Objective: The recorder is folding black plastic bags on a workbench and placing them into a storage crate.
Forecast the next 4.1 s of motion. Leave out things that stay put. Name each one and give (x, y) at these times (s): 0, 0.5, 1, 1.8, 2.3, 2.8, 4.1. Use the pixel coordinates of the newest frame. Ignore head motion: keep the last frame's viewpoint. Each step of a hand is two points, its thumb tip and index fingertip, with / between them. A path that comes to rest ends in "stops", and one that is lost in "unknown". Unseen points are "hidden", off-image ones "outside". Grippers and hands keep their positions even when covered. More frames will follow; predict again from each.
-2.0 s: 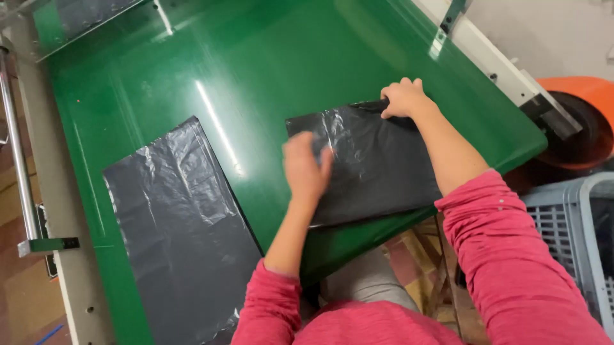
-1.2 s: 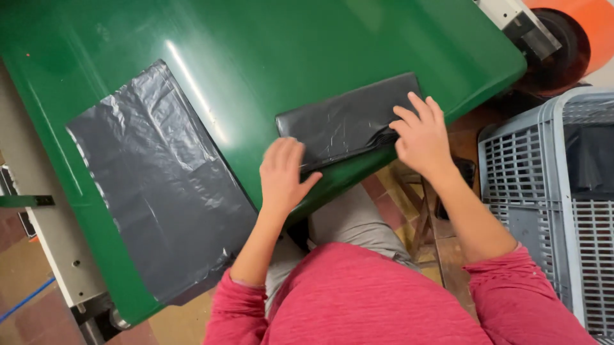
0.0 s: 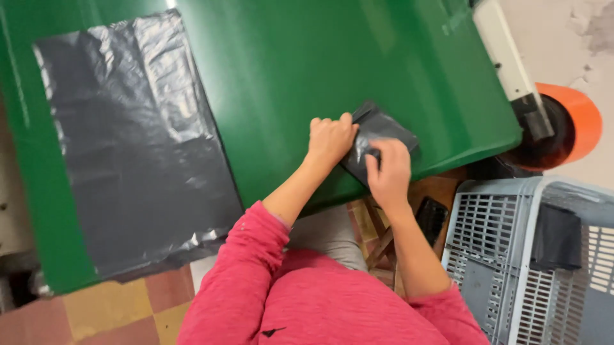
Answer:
black plastic bag: (379, 139) (379, 156) stops
black plastic bag: (134, 144) (134, 144) (129, 157) (209, 148) (204, 137) (195, 143) (251, 152)
left hand: (357, 126)/(345, 127) (218, 260)/(197, 221) (114, 250)/(110, 232) (143, 111)/(138, 112) (157, 114)/(177, 124) (100, 149)/(128, 141) (226, 136)/(213, 136)
right hand: (375, 151)/(388, 135) (299, 212)/(315, 157) (205, 247)/(186, 241) (234, 94)/(236, 84) (225, 91)/(224, 76) (249, 163)/(239, 156) (268, 162)/(266, 163)

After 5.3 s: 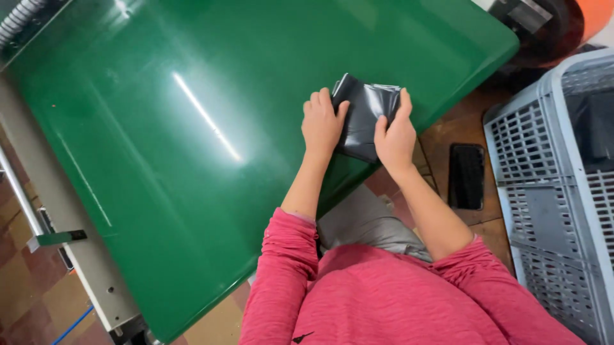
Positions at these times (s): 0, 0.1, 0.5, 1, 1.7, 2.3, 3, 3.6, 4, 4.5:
black plastic bag: (366, 123) (364, 123) (404, 123) (603, 138) hidden hidden hidden hidden hidden hidden
black plastic bag: (365, 117) (363, 117) (399, 116) (607, 134) (610, 143) stops
black plastic bag: hidden hidden hidden outside outside (339, 137) (342, 130) (324, 147) (332, 140) (356, 159)
left hand: (348, 103)/(328, 94) (347, 105)/(324, 99) (391, 118)/(393, 94) (356, 178)/(357, 163) (352, 200)/(348, 168) (335, 217)/(335, 202) (272, 116)/(267, 119) (251, 145)/(295, 131) (289, 154)/(267, 143) (334, 210)/(323, 181)
right hand: (386, 115)/(411, 87) (383, 118)/(409, 89) (406, 116)/(406, 83) outside (475, 174)/(468, 165) (465, 127)/(456, 115) (345, 67)/(343, 28) (350, 101)/(343, 97) (367, 150)/(367, 138) (367, 166)/(368, 137)

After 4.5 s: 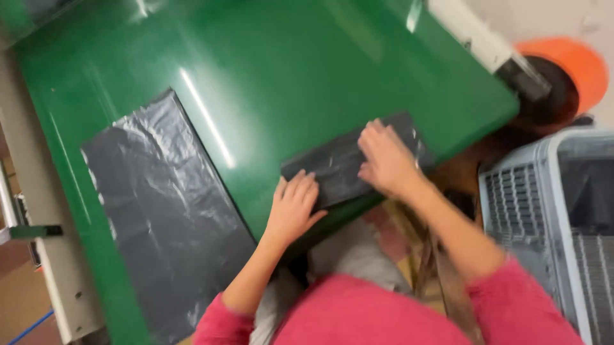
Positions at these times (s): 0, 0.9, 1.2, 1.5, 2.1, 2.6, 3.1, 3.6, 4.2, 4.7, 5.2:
black plastic bag: (350, 165) (350, 151) (347, 180) (347, 180) (347, 180) (347, 180) (347, 180) (347, 180) (347, 180) (347, 180) (365, 162)
black plastic bag: (165, 216) (165, 216) (165, 216) (136, 229) (174, 246) (199, 216) (174, 216) (160, 251) (193, 227) (209, 212) (364, 160)
left hand: (323, 215)/(315, 184) (329, 144)/(311, 146) (301, 232)/(276, 208) (171, 310)/(143, 300) (119, 291)/(112, 285) (130, 206)/(126, 207) (101, 229)/(152, 212) (141, 292)/(106, 279) (137, 231)/(169, 241) (182, 209)/(171, 214) (336, 149)/(321, 146)
right hand: (360, 174)/(364, 145) (371, 166)/(365, 162) (327, 205)/(336, 190) (231, 275)/(200, 270) (236, 211)/(230, 205) (194, 167)/(187, 154) (183, 176)/(172, 173) (215, 249)/(203, 247) (222, 240)/(231, 241) (234, 208)/(236, 210) (380, 168)/(409, 149)

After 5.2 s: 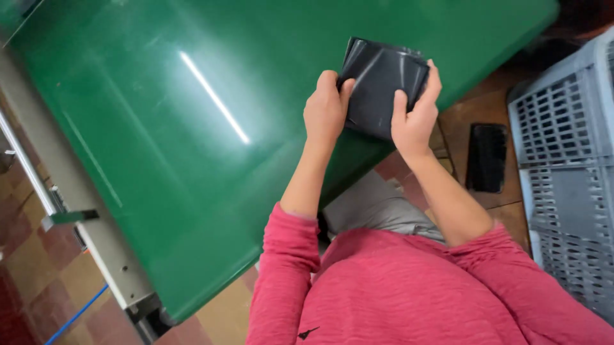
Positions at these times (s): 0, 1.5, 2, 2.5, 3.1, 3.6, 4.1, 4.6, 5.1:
black plastic bag: (382, 88) outside stops
black plastic bag: hidden hidden outside outside (425, 114) (392, 99) (395, 103) (402, 107) (415, 95)
left hand: (351, 81)/(334, 81) (354, 156)/(344, 140) (418, 186)/(405, 154) (409, 192)/(402, 154) (431, 199)/(445, 182) (325, 86)/(312, 85) (368, 92)/(353, 80) (317, 126)/(343, 113) (407, 108)/(392, 76)
right hand: (401, 90)/(433, 63) outside (578, 101)/(562, 92) (480, 140)/(473, 133) (556, 112)/(559, 99) (438, 46)/(448, 23) (401, 49)/(397, 24) (469, 100)/(464, 94) (395, 104)/(403, 66)

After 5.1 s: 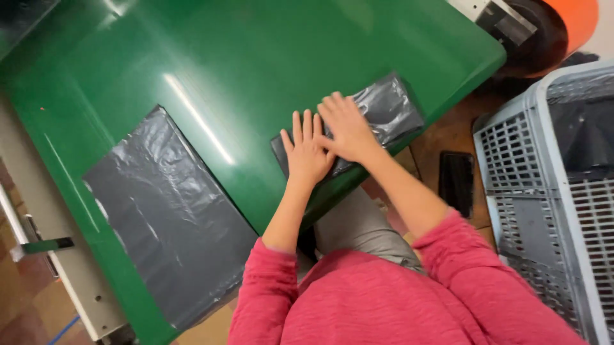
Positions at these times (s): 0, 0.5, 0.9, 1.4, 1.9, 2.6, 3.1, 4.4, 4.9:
black plastic bag: (350, 127) (345, 149) (349, 151) (327, 236) stops
black plastic bag: (168, 216) (168, 216) (168, 216) (168, 216) (163, 253) (183, 261) (198, 258) (195, 276) (219, 239)
left hand: (333, 142)/(315, 112) (328, 200)/(319, 200) (325, 151)/(311, 156) (298, 202)/(280, 206) outside (95, 331)/(104, 319) (141, 293)/(118, 291) (201, 333)/(194, 338) (178, 257)/(186, 263)
right hand: (317, 138)/(323, 104) (340, 205)/(325, 182) (371, 160)/(359, 155) (357, 195)/(364, 195) (253, 289)/(253, 288) (212, 217)/(206, 211) (192, 201)/(181, 183) (219, 328)/(194, 320) (244, 257)/(240, 251)

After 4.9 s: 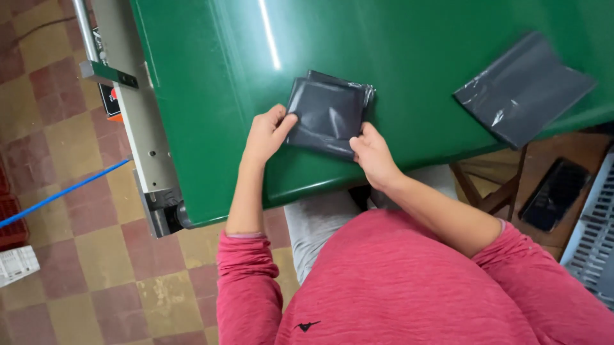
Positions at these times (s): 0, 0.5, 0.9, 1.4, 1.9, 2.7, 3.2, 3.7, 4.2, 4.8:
black plastic bag: (525, 90) (525, 90) (535, 98) (524, 96) outside hidden hidden hidden hidden hidden
black plastic bag: (328, 115) (332, 115) (515, 93) (507, 93) (598, 114) outside outside outside outside hidden
black plastic bag: hidden hidden hidden hidden hidden outside outside (557, 88) (496, 91) (462, 71)
left hand: (289, 114)/(289, 125) (315, 104)/(301, 103) (497, 64)/(479, 60) (520, 71)/(504, 44) outside (515, 174)/(532, 152) (473, 182)/(481, 154) (489, 190)/(511, 178) (438, 98)/(432, 93) (409, 22)/(394, 14)
right hand: (350, 140)/(347, 133) (355, 137)/(358, 123) (571, 93)/outside (569, 87)/outside outside outside outside outside outside (509, 16)/outside

